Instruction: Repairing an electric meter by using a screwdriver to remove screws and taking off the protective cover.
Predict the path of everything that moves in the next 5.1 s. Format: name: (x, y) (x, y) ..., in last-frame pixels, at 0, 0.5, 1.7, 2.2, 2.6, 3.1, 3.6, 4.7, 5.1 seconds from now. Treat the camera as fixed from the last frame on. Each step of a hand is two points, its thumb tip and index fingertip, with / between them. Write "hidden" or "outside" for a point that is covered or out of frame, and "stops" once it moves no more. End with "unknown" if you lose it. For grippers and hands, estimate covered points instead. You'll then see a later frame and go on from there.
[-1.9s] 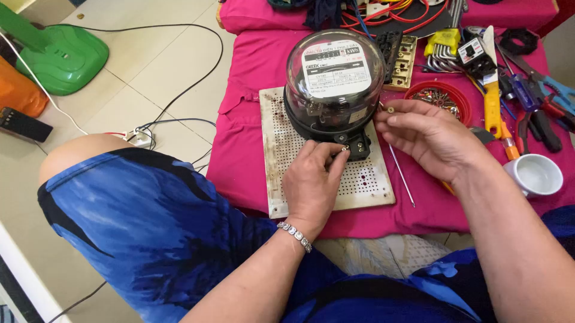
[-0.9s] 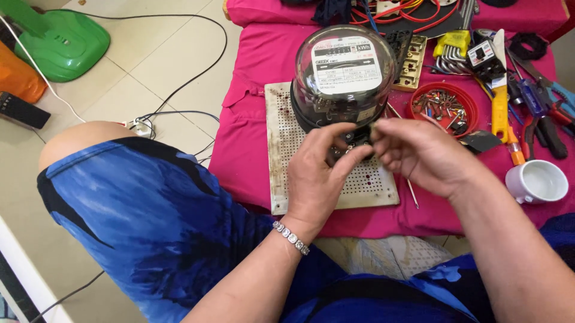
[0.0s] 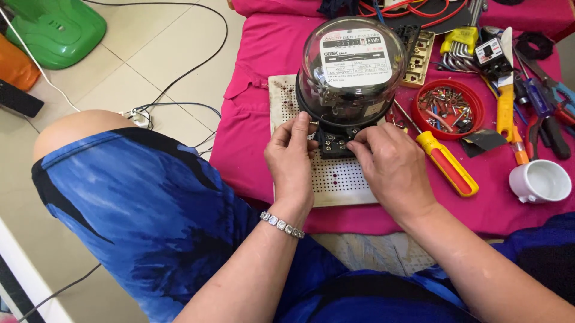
red-handled long screwdriver: (389, 116) (389, 116) (443, 48) (417, 52) (412, 51) (397, 56) (407, 56) (388, 60) (412, 56)
left hand: (304, 116)/(308, 123) (329, 129)/(333, 127) (353, 155)/(352, 145) (356, 153)/(353, 150) (357, 152)/(354, 150) (359, 149)/(351, 145) (365, 142)/(361, 135) (364, 149)/(359, 140) (365, 147)/(358, 142)
right hand: (351, 146)/(357, 142) (423, 137)/(447, 140) (402, 105)/(409, 94) (384, 110)/(390, 97) (377, 109)/(372, 96) (374, 114)/(361, 100) (376, 102)/(386, 58) outside (381, 2)/outside

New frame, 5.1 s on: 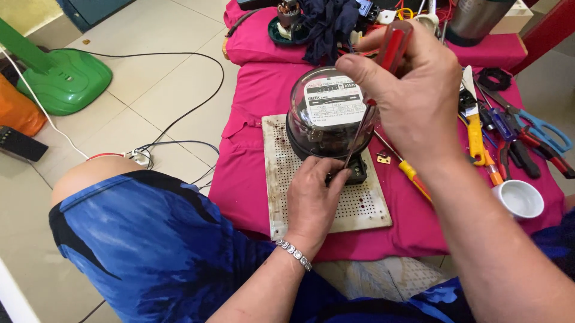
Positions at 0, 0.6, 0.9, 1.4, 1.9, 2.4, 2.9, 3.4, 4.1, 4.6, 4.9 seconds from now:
red-handled long screwdriver: (374, 99) (378, 99) (370, 88) (360, 94) (348, 94) (368, 87) (359, 91) (355, 94) (357, 97) (360, 97) (360, 103)
left hand: (346, 174)/(340, 169) (345, 177)/(339, 175) (345, 178)/(337, 177) (344, 179)/(338, 177) (344, 179)/(337, 176) (342, 179)/(337, 177) (344, 179)/(337, 178) (345, 179)/(337, 180) (345, 178)/(334, 177) (347, 179)/(337, 179) (347, 180)/(336, 183)
right hand: (343, 62)/(361, 51) (356, 67)/(373, 58) (354, 89)/(368, 2) (343, 88)/(353, 46) (337, 94)/(338, 55) (355, 86)/(358, 20) (344, 89)/(355, 45) (344, 90)/(356, 38) (355, 85)/(346, 24) (346, 92)/(358, 60) (357, 105)/(351, 56)

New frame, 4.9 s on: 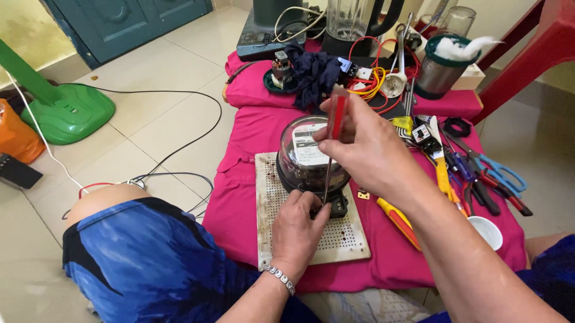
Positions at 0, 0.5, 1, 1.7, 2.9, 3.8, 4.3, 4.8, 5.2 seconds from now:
red-handled long screwdriver: (332, 145) (336, 146) (417, 127) (395, 190) (348, 167) stops
long brass screw: hidden hidden hidden hidden hidden (359, 220) (349, 211) (341, 204) (318, 198)
left hand: (326, 209)/(316, 211) (325, 207)/(315, 209) (326, 205)/(316, 207) (333, 206)/(323, 202) (333, 186)/(324, 196) (352, 181)/(373, 195) (319, 181)/(345, 188) (343, 215)/(338, 199) (315, 202)/(315, 194)
right hand: (329, 147)/(324, 110) (320, 161)/(318, 147) (378, 146)/(364, 140) (386, 210)/(385, 185) (344, 205)/(340, 191) (419, 180)/(422, 182) (347, 223)/(344, 216) (346, 202)/(348, 202) (348, 208)/(345, 204)

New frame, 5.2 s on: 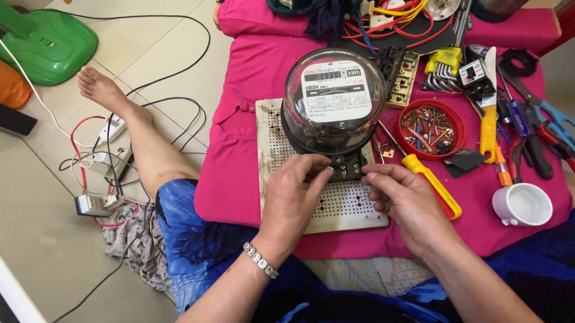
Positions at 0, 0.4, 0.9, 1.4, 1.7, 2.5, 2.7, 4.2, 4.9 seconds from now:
red-handled long screwdriver: (380, 153) (380, 153) (380, 153) (380, 153) (380, 153) (380, 153) (380, 153) (413, 97) (358, 120)
long brass screw: (331, 168) (336, 171) (343, 174) (340, 174) (339, 172) (339, 172) hidden (337, 174) (338, 174)
left hand: (327, 172)/(328, 162) (331, 177)/(334, 166) (337, 181)/(339, 170) (342, 184)/(340, 170) (344, 184)/(336, 162) (344, 182)/(330, 173) (340, 180)/(333, 173) (336, 179)/(331, 176) (338, 180)/(329, 178)
right hand: (368, 176)/(364, 169) (384, 172)/(380, 164) (417, 169)/(411, 163) (384, 182)/(393, 182) (384, 185)/(390, 177) (361, 171)/(357, 167) (346, 179)/(340, 170) (386, 132)/(397, 106) (350, 147)/(350, 115)

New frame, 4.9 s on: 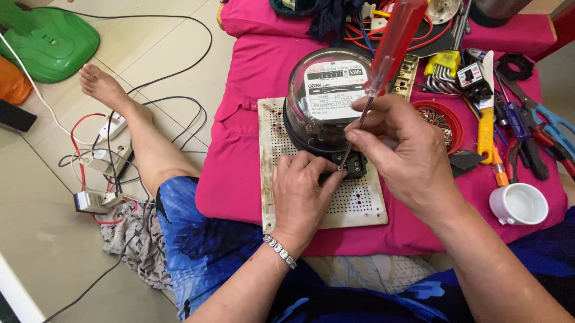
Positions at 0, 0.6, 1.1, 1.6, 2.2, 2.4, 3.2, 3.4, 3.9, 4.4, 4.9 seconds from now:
red-handled long screwdriver: (372, 96) (366, 110) (379, 112) (393, 96) (386, 100) (387, 97) (384, 109) (388, 99) (388, 102) (385, 101) (383, 119)
right hand: (355, 138)/(355, 108) (343, 142)/(361, 146) (352, 148)/(337, 130) (370, 139)/(346, 115) (352, 139)/(355, 131) (357, 140)/(352, 129) (363, 146)/(348, 143) (360, 142)/(351, 131) (362, 144)/(349, 140) (358, 143)/(347, 134) (363, 151)/(343, 153)

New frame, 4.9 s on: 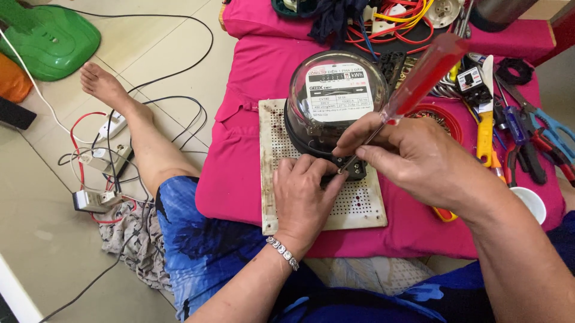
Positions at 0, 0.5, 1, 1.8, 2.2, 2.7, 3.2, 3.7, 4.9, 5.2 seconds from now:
red-handled long screwdriver: (385, 121) (381, 111) (384, 107) (377, 112) (389, 107) (411, 93) (445, 85) (442, 88) (420, 103) (404, 131)
long brass screw: (341, 171) (343, 170) (342, 170) (343, 172) (343, 170) (342, 167) (315, 152) (314, 152) hidden hidden
left hand: (343, 176)/(333, 175) (344, 177)/(334, 171) (342, 176)/(335, 176) (344, 179)/(335, 173) (346, 181)/(336, 171) (339, 175)/(336, 170) (307, 156)/(306, 142) (307, 157)/(307, 143) (338, 174)/(341, 166) (339, 174)/(343, 165)
right hand: (365, 153)/(346, 154) (356, 147)/(349, 138) (359, 144)/(349, 133) (363, 148)/(336, 139) (369, 146)/(340, 131) (375, 137)/(356, 121) (400, 128)/(382, 109) (399, 130)/(384, 112) (400, 137)/(395, 123) (394, 152)/(391, 145)

